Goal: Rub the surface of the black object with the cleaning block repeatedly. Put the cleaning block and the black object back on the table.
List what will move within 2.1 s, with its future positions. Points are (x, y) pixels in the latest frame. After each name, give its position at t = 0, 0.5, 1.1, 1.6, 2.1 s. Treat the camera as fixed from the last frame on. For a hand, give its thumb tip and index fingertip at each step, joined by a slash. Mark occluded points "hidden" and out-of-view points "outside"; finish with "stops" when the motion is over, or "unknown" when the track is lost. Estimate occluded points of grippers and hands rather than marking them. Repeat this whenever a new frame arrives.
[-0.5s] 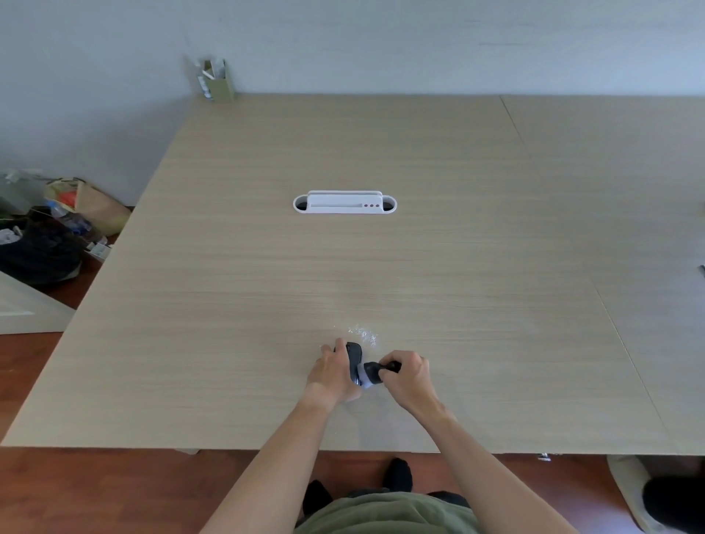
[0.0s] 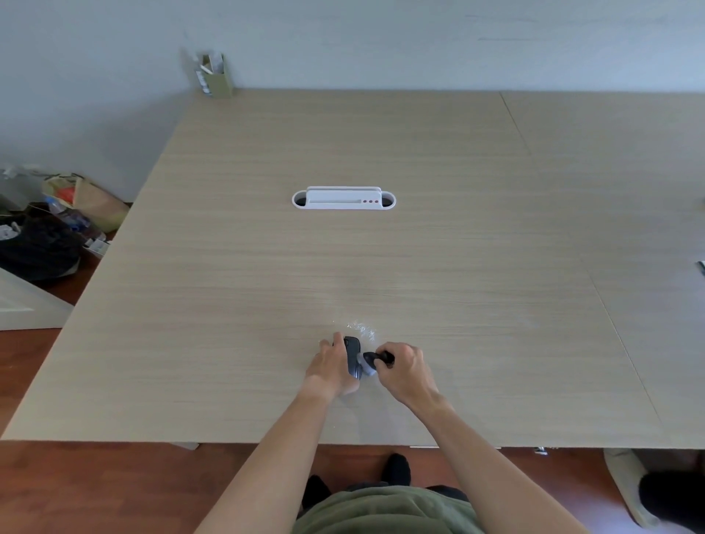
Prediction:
black-handled cleaning brush with pale head: (374, 360) (372, 363) (376, 345) (385, 356) (382, 346)
left hand: (351, 376)/(340, 348) (351, 380)/(340, 348) (350, 391)/(344, 338) (355, 381)/(351, 331) (357, 382)/(348, 330)
right hand: (382, 363)/(382, 371) (380, 364)/(378, 366) (380, 345)/(381, 346) (395, 373)/(386, 357) (373, 374)/(381, 346)

